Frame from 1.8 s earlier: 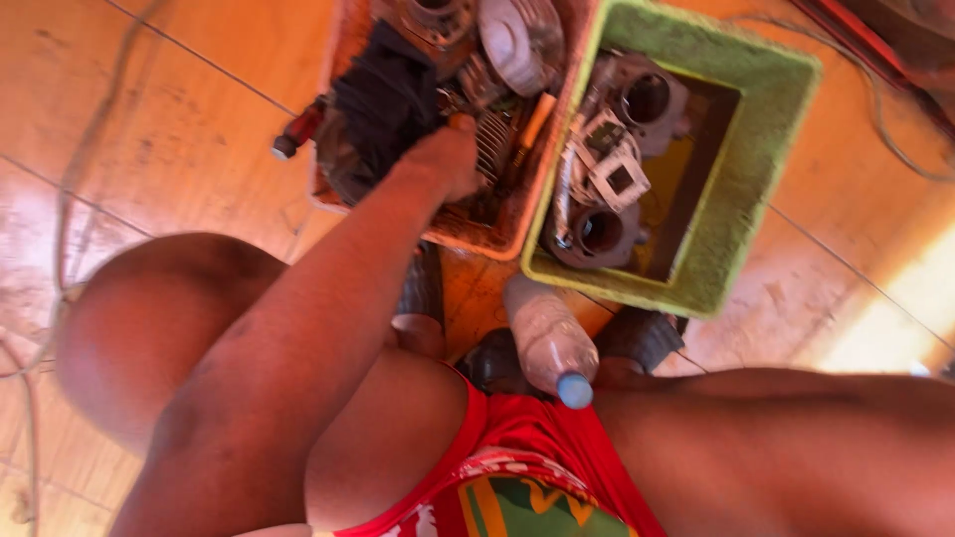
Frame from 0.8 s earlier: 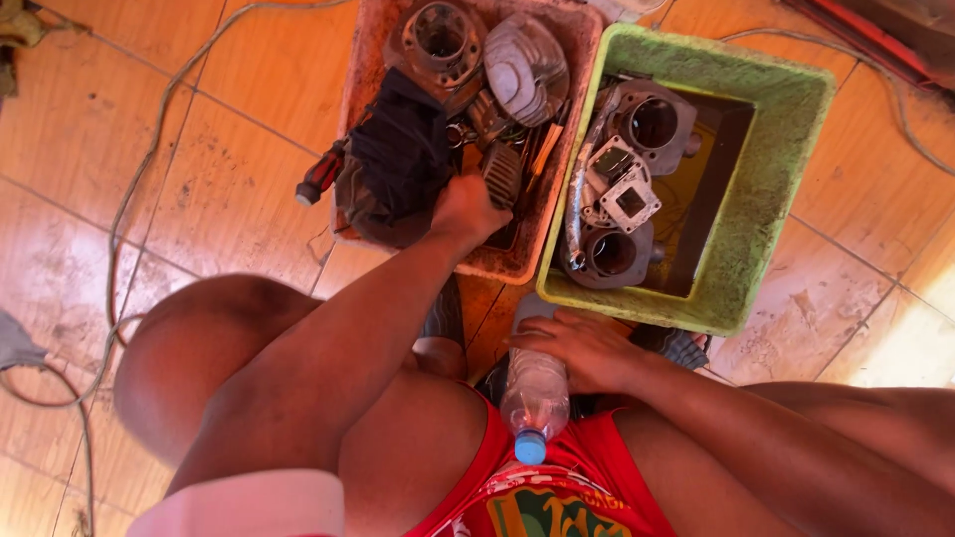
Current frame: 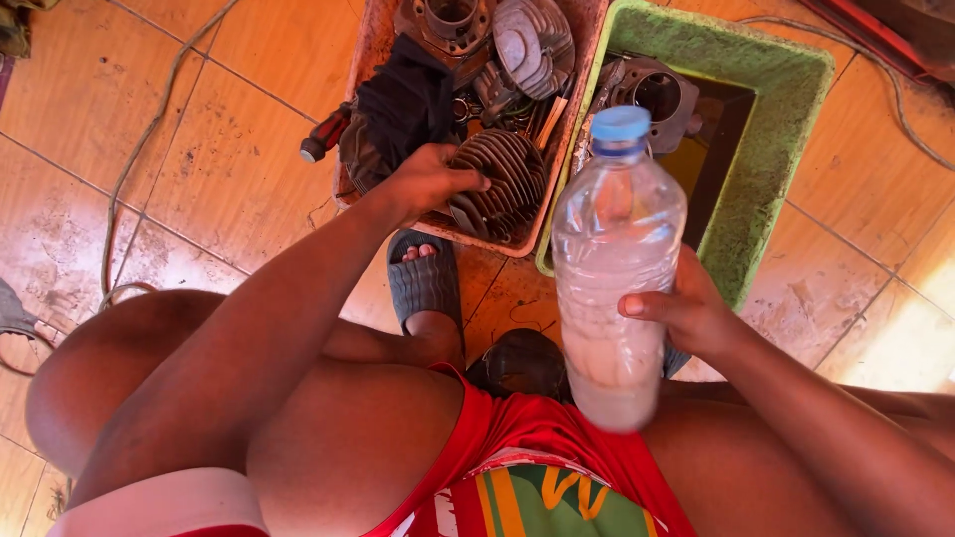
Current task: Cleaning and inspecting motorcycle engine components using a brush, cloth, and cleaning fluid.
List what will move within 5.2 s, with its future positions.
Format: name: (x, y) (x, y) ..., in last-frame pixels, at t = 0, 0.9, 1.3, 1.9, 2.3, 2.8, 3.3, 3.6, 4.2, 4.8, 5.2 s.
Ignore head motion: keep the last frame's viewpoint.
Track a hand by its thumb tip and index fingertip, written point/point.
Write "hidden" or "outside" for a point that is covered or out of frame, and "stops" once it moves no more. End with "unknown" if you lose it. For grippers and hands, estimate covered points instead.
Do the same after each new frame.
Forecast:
dark finned cylinder head: (498, 180) (512, 204) (512, 205) (511, 206) (509, 208) (510, 211) (515, 211) (511, 211) stops
plastic bottle with blue cap: (616, 276) (611, 390) (602, 397) (589, 402) (599, 404) (606, 405) (599, 432) (617, 435) (622, 354) (541, 333) (571, 342)
left hand: (488, 177)/(482, 170) (472, 211)/(486, 189) (471, 213)/(486, 191) (476, 215)/(492, 191) (474, 215)/(489, 189) (475, 214)/(472, 179) (493, 205)/(477, 185) (490, 207)/(473, 188) (484, 216)/(471, 177) (476, 218)/(463, 184) (474, 219)/(463, 186)
right hand: (614, 313)/(605, 248) (589, 351)/(572, 360) (580, 371)/(594, 394) (565, 372)/(596, 395) (566, 364)/(569, 391) (567, 353)/(564, 387) (547, 378)/(552, 395) (563, 375)/(565, 393) (590, 322)/(598, 310) (550, 372)/(541, 310) (577, 297)/(552, 295)

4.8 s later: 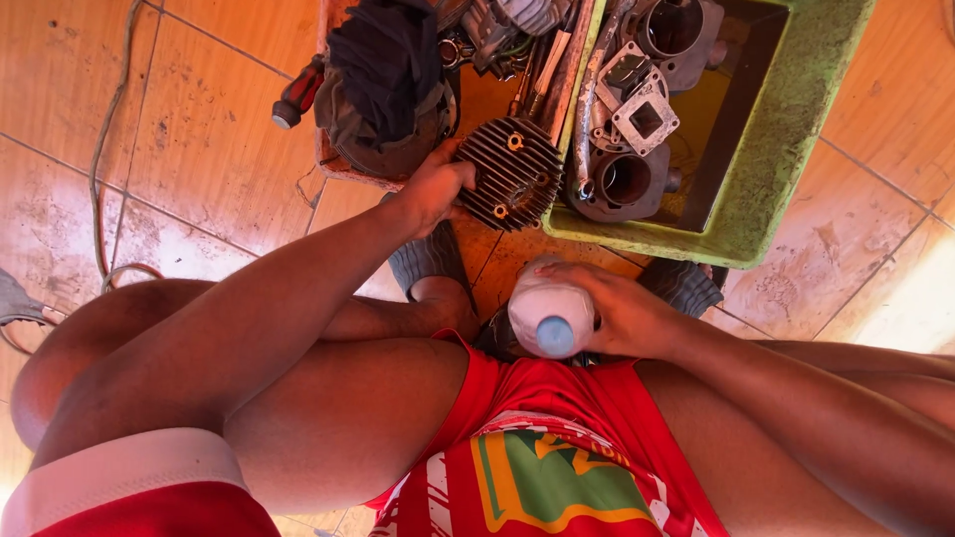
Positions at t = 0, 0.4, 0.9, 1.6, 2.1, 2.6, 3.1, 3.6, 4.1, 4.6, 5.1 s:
plastic bottle with blue cap: (552, 309) (584, 312) (582, 309) (582, 309) (578, 314) (561, 272) (638, 293) (637, 330) (646, 356) (676, 390) (665, 365)
left hand: (476, 182)/(461, 142) (474, 183)/(460, 144) (488, 180)/(470, 143) (490, 179)/(472, 139) (482, 180)/(467, 143) (486, 183)/(470, 150) (508, 186)/(469, 150) (527, 177)/(468, 146) (527, 196)/(469, 142) (521, 179)/(501, 124) (496, 138)/(536, 199)
right hand: (562, 346)/(551, 282) (589, 262)/(562, 261) (543, 231)/(541, 228) (547, 179)/(531, 185) (603, 308)/(570, 282) (571, 308)/(550, 247) (615, 226)/(597, 247) (614, 236)/(576, 273) (609, 265)/(580, 292) (622, 299)/(604, 340) (650, 286)/(616, 345)

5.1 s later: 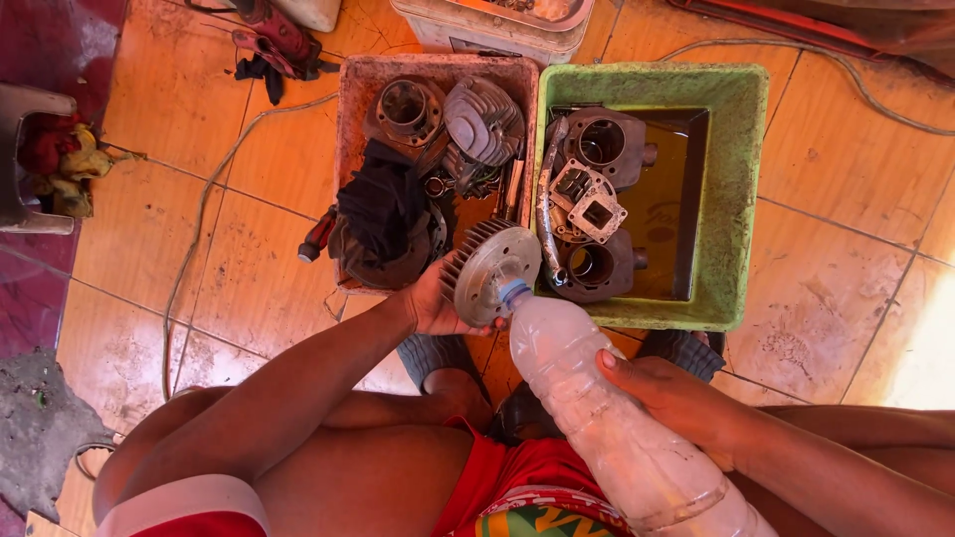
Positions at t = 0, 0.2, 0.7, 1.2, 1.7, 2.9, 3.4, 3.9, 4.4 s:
dark finned cylinder head: (491, 273) (486, 275) (480, 267) (468, 248) (490, 281) (498, 294) (500, 288) stops
plastic bottle with blue cap: (624, 425) (634, 421) (644, 445) (573, 357) (546, 389) (560, 387) stops
left hand: (470, 247)/(514, 290) (467, 249)/(512, 293) (461, 246)/(506, 286) (448, 239)/(486, 262) (480, 280)/(493, 283) (498, 293)/(447, 273) (510, 301)/(462, 251) (509, 304)/(466, 248) (519, 310)/(481, 247)
right hand: (600, 354)/(585, 412) (605, 346)/(592, 406) (586, 366)/(593, 417) (581, 398)/(568, 341) (569, 415)/(541, 368) (602, 320)/(591, 278) (588, 321)/(575, 287) (585, 283)/(575, 235) (574, 290)/(562, 261)

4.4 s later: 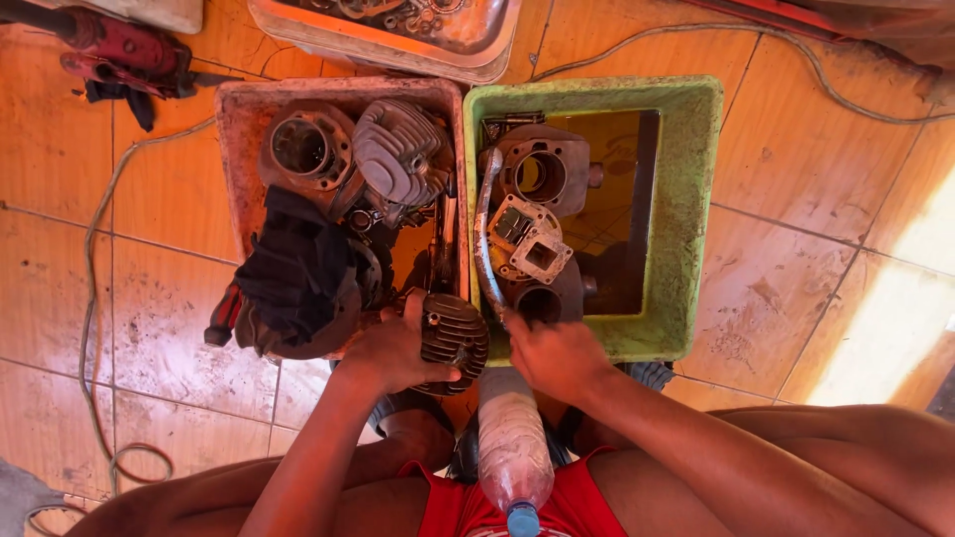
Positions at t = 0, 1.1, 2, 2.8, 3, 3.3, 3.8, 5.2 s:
dark finned cylinder head: (446, 342) (442, 346) (442, 348) (444, 344) (443, 347) (444, 343) (441, 349) (436, 391)
wooden paintbrush with black-tipped handle: (449, 221) (449, 221) (449, 221) (449, 221) (449, 221) (449, 221) (449, 221) (496, 288)
left hand: (461, 377)/(417, 297) (461, 376)/(414, 291) (456, 369)/(414, 296) (456, 364)/(416, 293) (460, 375)/(415, 294) (460, 368)/(413, 291) (460, 376)/(412, 291) (449, 368)/(450, 343)
right hand: (519, 344)/(504, 312) (558, 370)/(558, 354) (564, 365)/(559, 349) (509, 321)/(513, 282) (511, 310)/(520, 283) (518, 309)/(507, 263) (526, 277)/(536, 224) (528, 322)/(518, 295)

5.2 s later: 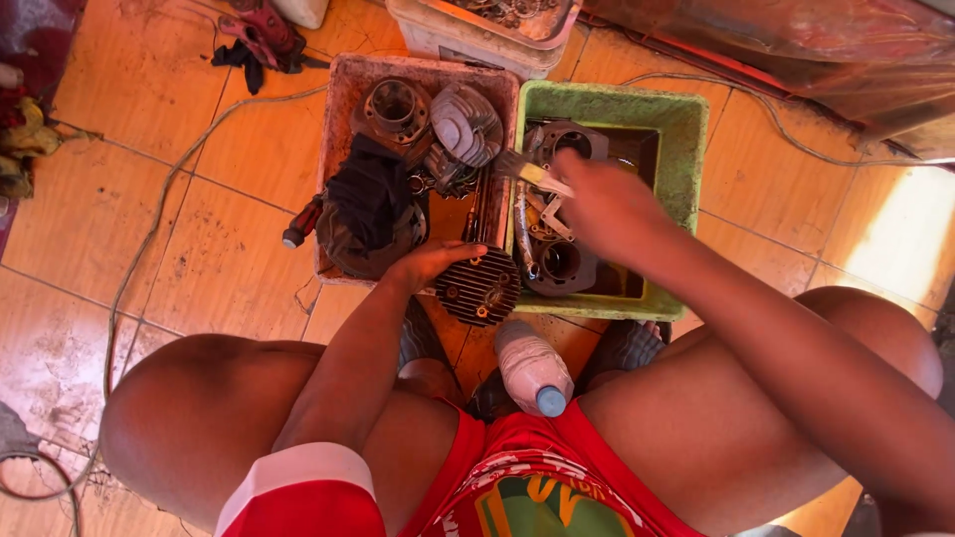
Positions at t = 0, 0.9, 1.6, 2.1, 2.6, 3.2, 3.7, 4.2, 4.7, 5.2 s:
dark finned cylinder head: (477, 285) (524, 216) (487, 251) (496, 253) (486, 252) (482, 242) (499, 239) (503, 235) (499, 237) (499, 249)
wooden paintbrush with black-tipped handle: (546, 180) (790, 154) (546, 232) (544, 232) (534, 229) (582, 278) (577, 274) (541, 295) (492, 305) (504, 262)
left hand: (498, 250)/(490, 254) (483, 218)/(482, 216) (465, 275)/(453, 262) (476, 273)/(465, 260) (464, 268)/(454, 259) (453, 264)/(445, 258) (472, 262)/(461, 252) (466, 270)/(456, 252) (423, 271)/(467, 253) (426, 261)/(483, 239)
right hand: (571, 203)/(564, 182) (819, 168)/(784, 120) (525, 226)/(528, 241) (525, 236)/(534, 243) (517, 238)/(527, 242) (575, 267)/(568, 285) (553, 273)/(553, 288) (529, 293)/(521, 303) (479, 314)/(478, 307) (484, 255)/(497, 274)

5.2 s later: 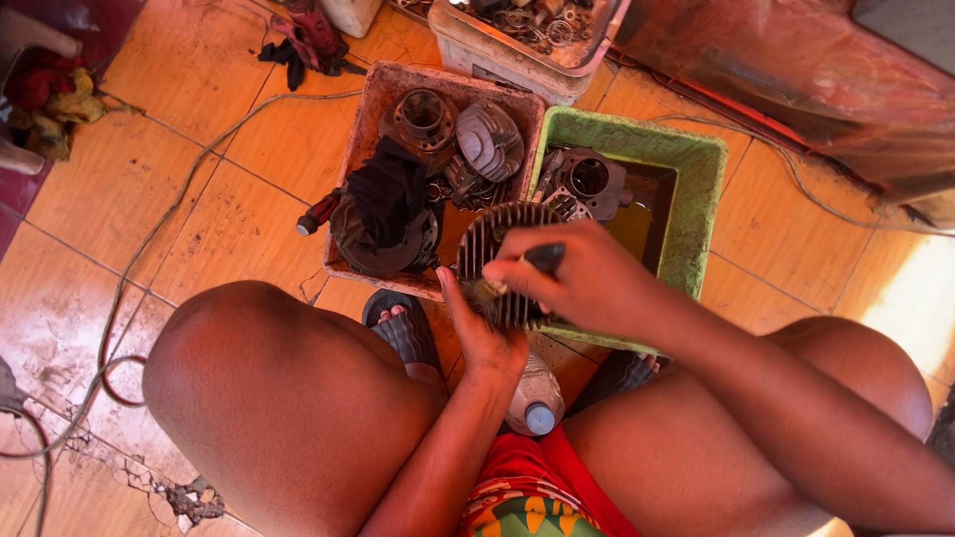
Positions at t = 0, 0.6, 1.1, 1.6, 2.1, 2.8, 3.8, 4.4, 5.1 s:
dark finned cylinder head: (510, 264) (525, 268) (557, 291) (547, 277) (531, 268) (547, 287) (548, 292) (533, 279) (547, 294)
wooden paintbrush with black-tipped handle: (515, 272) (564, 233) (562, 242) (573, 223) (568, 219) (622, 184) (569, 224) (545, 296) (568, 219)
left hand: (438, 266)/(496, 253) (451, 255)/(491, 249) (479, 276)/(512, 272) (503, 282)/(487, 270) (490, 277)/(487, 260) (507, 294)/(499, 271) (542, 297)/(519, 276) (538, 297)/(525, 286) (540, 286)/(519, 272)
right hand: (497, 262)/(506, 283) (539, 222)/(573, 239) (522, 234)/(556, 260) (538, 227)/(561, 237) (538, 224)/(581, 235) (627, 117)/(614, 177) (555, 180)/(556, 223) (509, 308)/(536, 311) (535, 215)/(563, 233)

